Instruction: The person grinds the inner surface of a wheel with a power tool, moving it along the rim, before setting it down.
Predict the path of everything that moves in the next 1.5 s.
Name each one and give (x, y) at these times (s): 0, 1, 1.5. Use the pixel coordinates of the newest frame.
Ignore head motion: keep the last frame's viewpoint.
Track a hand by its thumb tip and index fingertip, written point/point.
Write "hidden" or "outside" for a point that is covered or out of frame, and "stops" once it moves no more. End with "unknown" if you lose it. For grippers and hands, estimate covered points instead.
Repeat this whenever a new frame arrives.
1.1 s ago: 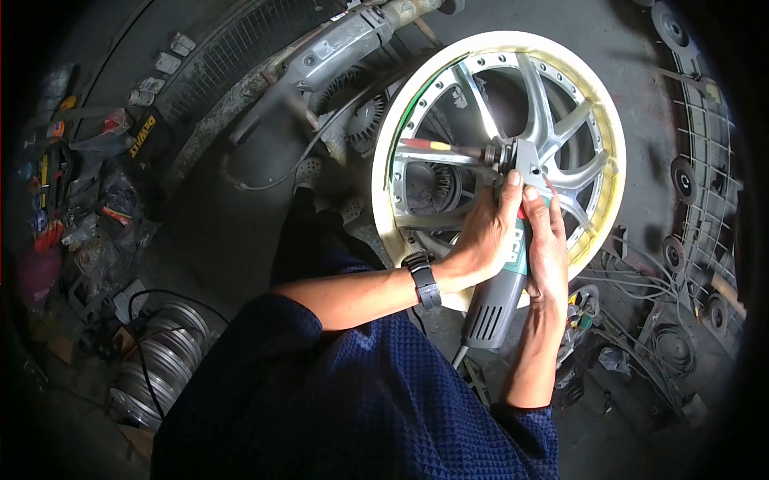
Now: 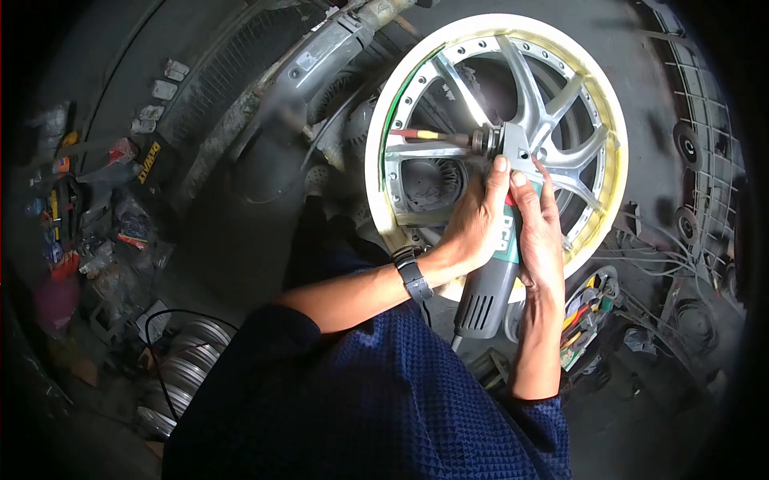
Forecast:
green and black angle grinder: (503, 226) (522, 311) (515, 363)
left hand: (492, 158)/(508, 169) (544, 284)/(515, 246) (423, 214)/(417, 213)
right hand: (519, 170)/(524, 155) (561, 294)/(556, 263) (542, 370)/(541, 335)

